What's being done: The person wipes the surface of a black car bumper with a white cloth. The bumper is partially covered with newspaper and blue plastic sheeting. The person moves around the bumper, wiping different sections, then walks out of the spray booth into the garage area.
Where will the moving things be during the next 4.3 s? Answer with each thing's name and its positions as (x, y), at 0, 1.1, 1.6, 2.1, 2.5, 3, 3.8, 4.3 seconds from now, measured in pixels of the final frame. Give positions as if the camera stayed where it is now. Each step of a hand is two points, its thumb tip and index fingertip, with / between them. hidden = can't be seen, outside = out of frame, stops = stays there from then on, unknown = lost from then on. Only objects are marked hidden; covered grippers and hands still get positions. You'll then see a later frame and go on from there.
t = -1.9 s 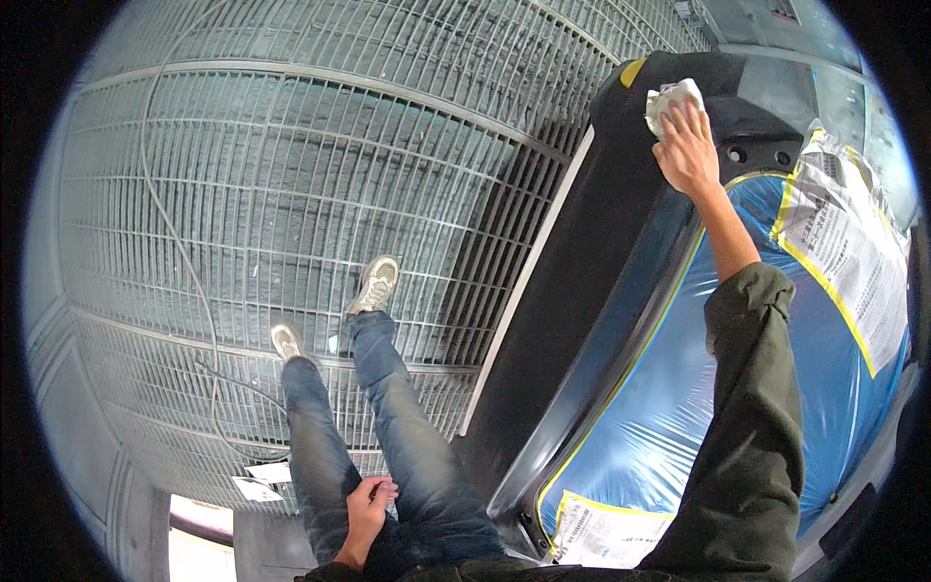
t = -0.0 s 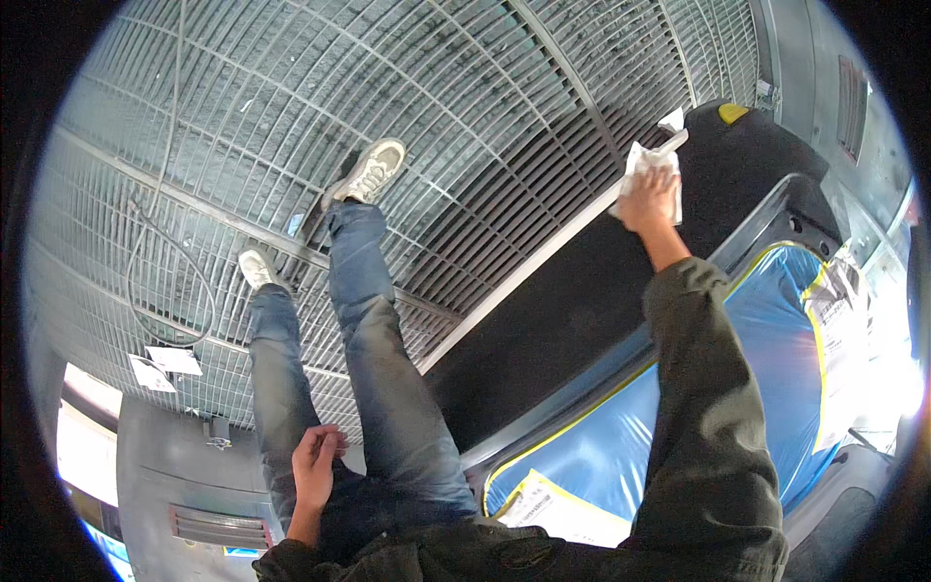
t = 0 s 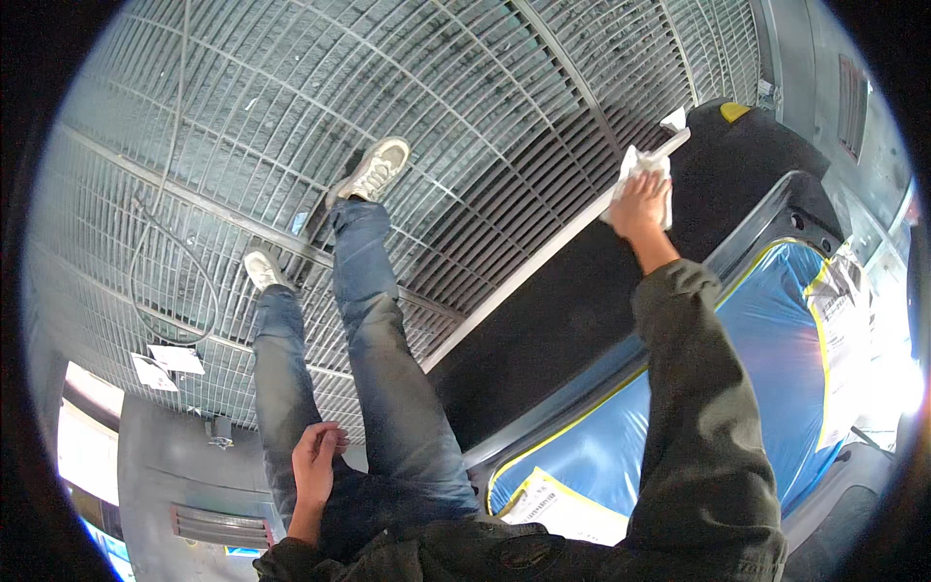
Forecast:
white wiping cloth: (642, 173) hidden (482, 324) (626, 179) (664, 149) (690, 130) (662, 151) (697, 108)
left hand: (330, 434)/(335, 429) (276, 453)/(284, 445) (319, 425)/(328, 416) (373, 377)/(383, 369) (402, 321)/(416, 310) (509, 213)/(514, 212) (563, 194)/(566, 196) (571, 193)/(571, 199)
right hand: (619, 196)/(639, 171) (420, 379)/(426, 363) (489, 316)/(499, 314) (620, 170)/(638, 177) (658, 161)/(666, 146) (677, 139)/(701, 125) (671, 169)/(660, 147) (700, 116)/(702, 120)

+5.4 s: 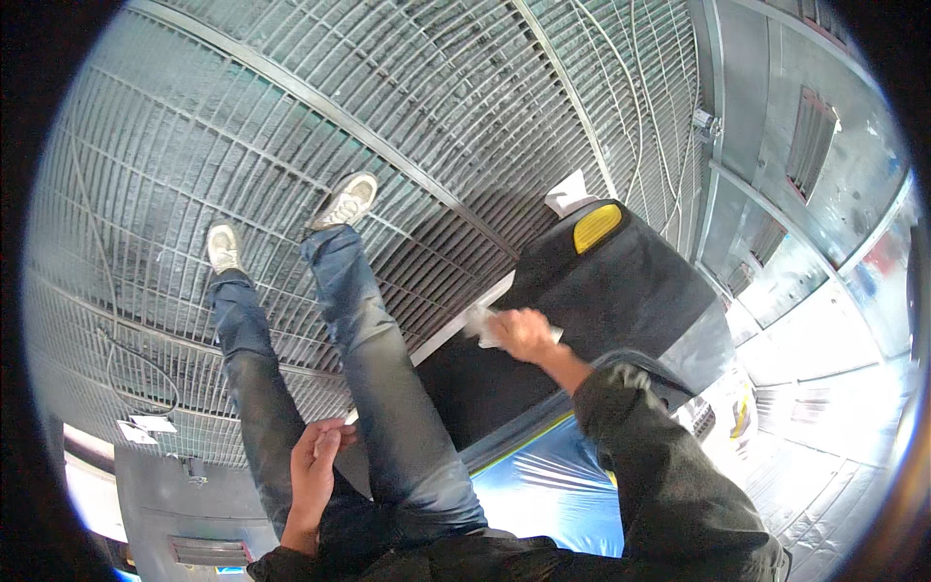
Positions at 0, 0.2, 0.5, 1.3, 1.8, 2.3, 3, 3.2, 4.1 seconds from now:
white wiping cloth: (484, 324) (449, 331) (403, 335) (427, 292) (467, 235) (519, 209) (527, 217) (547, 214) (538, 154)
left hand: (334, 432)/(344, 425) (362, 418)/(363, 396) (374, 343)/(379, 329) (458, 302)/(418, 304) (425, 233)/(418, 203) (551, 288)/(500, 228) (524, 198)/(506, 207) (502, 180)/(501, 189) (603, 249)/(604, 175)
right hand: (503, 321)/(505, 319) (479, 324)/(453, 321) (463, 330)/(425, 323) (469, 284)/(406, 274) (521, 224)/(461, 170) (564, 209)/(515, 165) (570, 217)/(507, 184) (586, 211)/(545, 159) (554, 220)/(524, 164)

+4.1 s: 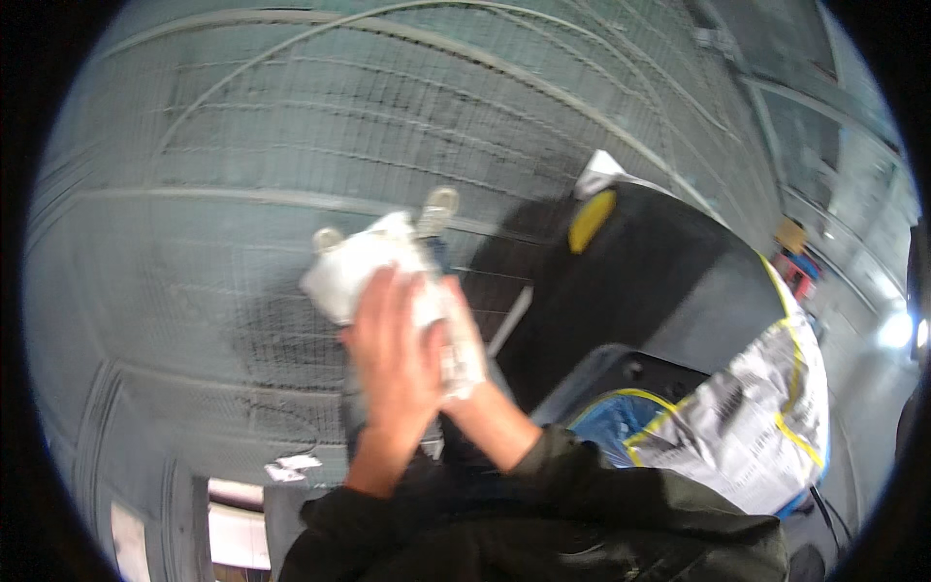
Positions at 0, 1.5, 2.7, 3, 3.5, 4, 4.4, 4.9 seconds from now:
white wiping cloth: (381, 276) (671, 280) (648, 336) (581, 345) (543, 382) (613, 329) (687, 349) (621, 323)
left hand: (429, 321)/(409, 277) (434, 382)/(429, 363) (309, 366)/(313, 346) (348, 395)/(345, 375) (339, 396)/(335, 378) (391, 327)/(382, 313) (421, 267)/(406, 253) (418, 69)/(403, 67)
right hand: (446, 286)/(390, 275) (660, 298)/(654, 268) (634, 329)/(661, 340) (555, 355)/(586, 348) (528, 382)/(550, 379) (618, 337)/(618, 335) (685, 348)/(685, 354) (615, 344)/(612, 345)

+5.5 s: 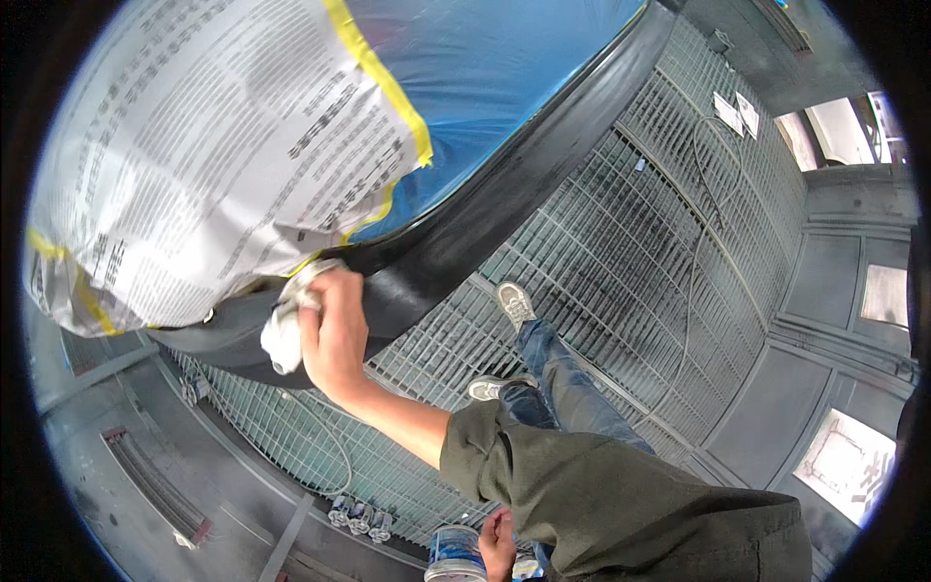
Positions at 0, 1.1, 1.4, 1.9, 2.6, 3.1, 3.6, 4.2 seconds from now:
white wiping cloth: (291, 320) (382, 344) (254, 327) (193, 321) (183, 269) (251, 275) (333, 277) (348, 279)
left hand: (508, 525)/(503, 508) (529, 493)/(530, 487) (540, 480)/(538, 472) (552, 455)/(551, 447) (482, 439)/(484, 432) (441, 415)/(445, 407) (459, 419)/(459, 413) (479, 406)/(479, 397)
right hand: (312, 295)/(323, 279) (384, 322)/(369, 310) (286, 340)/(252, 334) (240, 342)/(209, 333) (199, 283)/(174, 268) (256, 294)/(246, 280) (340, 294)/(337, 277) (356, 289)/(347, 276)

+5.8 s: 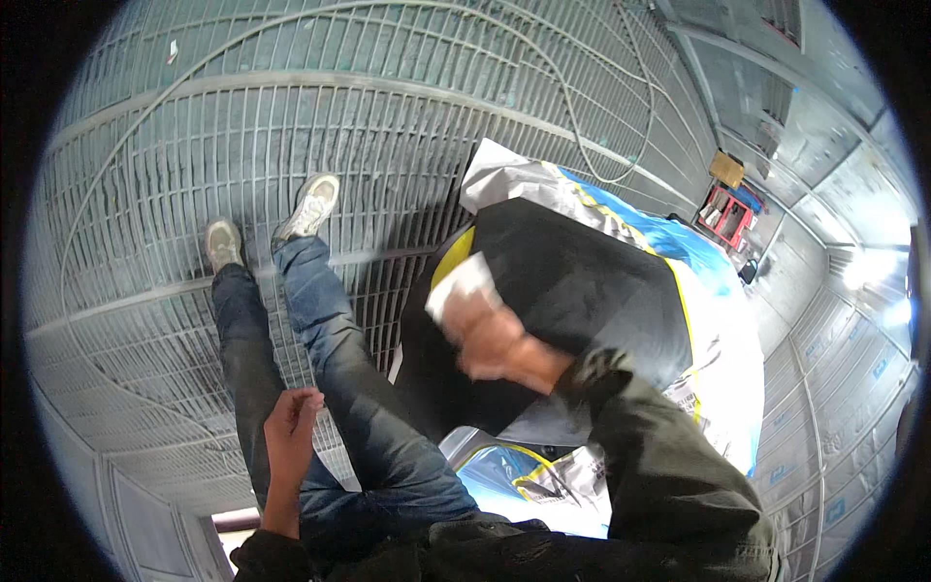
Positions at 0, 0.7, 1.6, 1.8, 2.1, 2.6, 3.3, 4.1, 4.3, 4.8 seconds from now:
white wiping cloth: (460, 291) (500, 356) (608, 343) (527, 361) (599, 396) (562, 404) (428, 437) (279, 495) (286, 489) (420, 521)
left hand: (309, 401)/(312, 394) (319, 401)/(323, 393) (305, 432)/(307, 419) (289, 448)/(292, 435) (258, 450)/(260, 440) (254, 490)/(253, 482) (279, 522)/(275, 512) (214, 509)/(210, 501) (220, 521)/(212, 509) (282, 548)/(273, 539)
right hand: (463, 354)/(455, 308) (501, 415)/(488, 382) (562, 376)/(587, 341) (484, 411)/(496, 379) (555, 415)/(584, 393) (512, 391)/(557, 402) (402, 448)/(426, 443) (289, 501)/(283, 497) (293, 495)/(290, 488) (405, 519)/(416, 519)

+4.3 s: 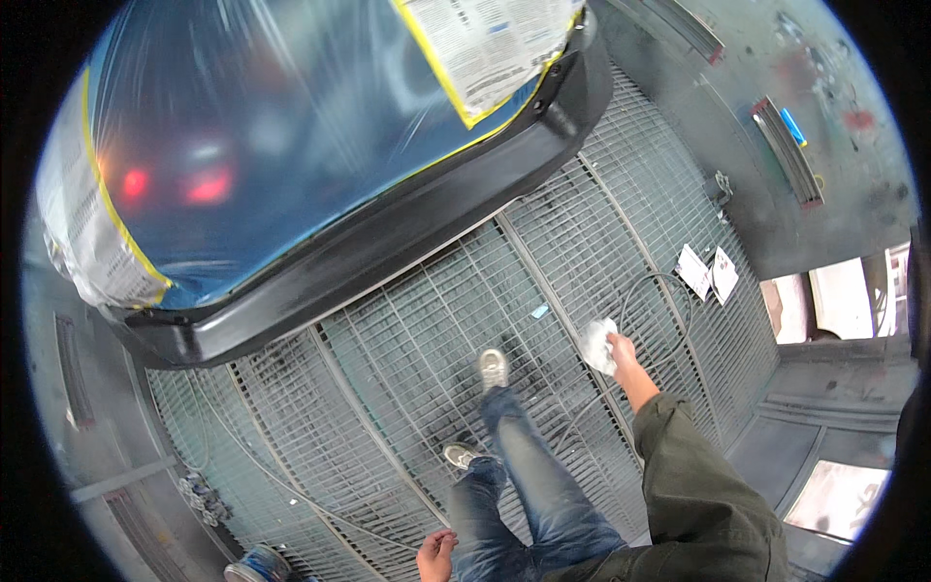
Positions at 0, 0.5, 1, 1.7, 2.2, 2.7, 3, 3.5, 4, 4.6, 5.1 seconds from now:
white wiping cloth: (598, 346) (580, 107) (527, 224) (701, 296) (785, 361) (822, 344) (825, 375) (817, 505) outside hidden outside
left hand: (450, 535)/(451, 530) (463, 502)/(461, 500) (499, 387)/(495, 388) (716, 317)/(689, 314) (798, 375)/(784, 369) (822, 351)/(814, 360) (833, 381)/(831, 377) (826, 477)/(815, 492) outside outside outside
right hand: (607, 334)/(601, 336) (575, 145)/(574, 120) (554, 218)/(528, 218) (725, 307)/(700, 295) (786, 358)/(777, 358) (823, 373)/(816, 352) (831, 381)/(826, 365) (823, 499)/(819, 499) outside unknown

